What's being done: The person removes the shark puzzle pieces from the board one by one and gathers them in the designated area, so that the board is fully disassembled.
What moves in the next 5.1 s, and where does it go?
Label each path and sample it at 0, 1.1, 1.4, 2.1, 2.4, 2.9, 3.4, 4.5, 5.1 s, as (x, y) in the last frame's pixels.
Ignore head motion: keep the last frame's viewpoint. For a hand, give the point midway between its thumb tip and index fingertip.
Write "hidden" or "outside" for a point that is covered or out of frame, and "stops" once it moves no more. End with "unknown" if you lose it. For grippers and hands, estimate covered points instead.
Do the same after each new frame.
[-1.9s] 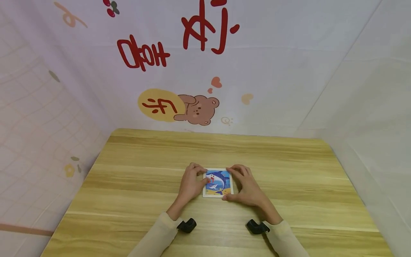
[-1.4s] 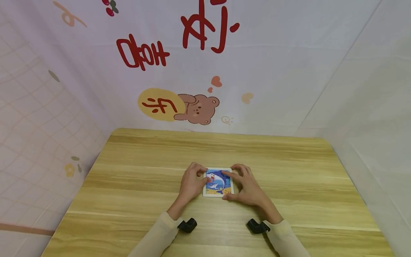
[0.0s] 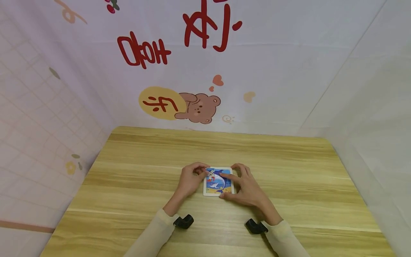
light blue puzzle piece with white shark head: (211, 173) (185, 162) (180, 161) (167, 163) (163, 163) stops
left hand: (209, 171) (183, 161) (177, 160) (164, 160) (159, 161) (158, 161) (157, 161) (185, 163) (209, 173)

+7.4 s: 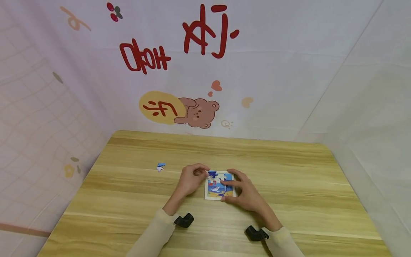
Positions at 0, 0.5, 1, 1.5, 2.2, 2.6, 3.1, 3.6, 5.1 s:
puzzle piece with dark blue shark fin: (212, 175) (194, 169) (182, 168) (172, 166) stops
left hand: (208, 173) (190, 168) (178, 166) (168, 165) (168, 167) (170, 168) (171, 167) (179, 166) (224, 182)

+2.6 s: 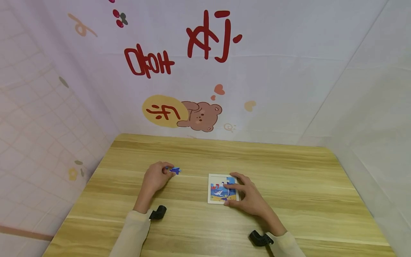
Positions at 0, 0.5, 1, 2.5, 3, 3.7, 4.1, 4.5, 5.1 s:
sky blue corner puzzle piece: (231, 181) (231, 181) (231, 181) (231, 181) (231, 181) (231, 182) (230, 182) (226, 182) (213, 178)
left hand: (173, 171) (173, 170) (182, 169) (227, 185) (228, 185) (229, 184) (228, 184) (225, 182) (211, 177)

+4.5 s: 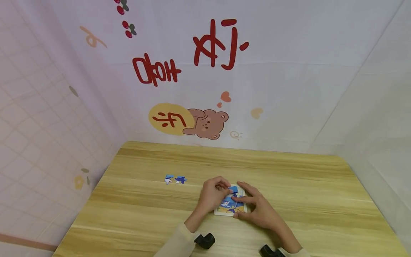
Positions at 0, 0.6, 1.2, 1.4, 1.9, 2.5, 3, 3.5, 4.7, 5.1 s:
sky blue corner puzzle piece: (234, 190) (219, 186) (205, 181) (200, 180) (194, 178) stops
left hand: (232, 191) (217, 185) (203, 179) (199, 178) (192, 175) (191, 179) (190, 180) (190, 179) (219, 195) (219, 197)

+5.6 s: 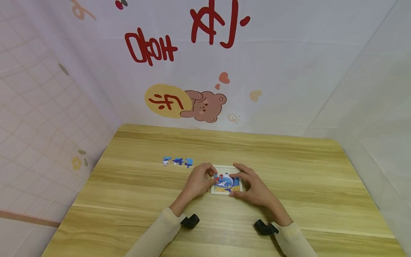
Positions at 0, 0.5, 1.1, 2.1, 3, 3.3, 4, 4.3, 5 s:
blue puzzle piece with red shark mouth: (218, 178) (218, 175) (199, 168) (164, 170) stops
left hand: (217, 180) (214, 176) (196, 166) (160, 168) (159, 168) (159, 169) (162, 164) (177, 166) (217, 175)

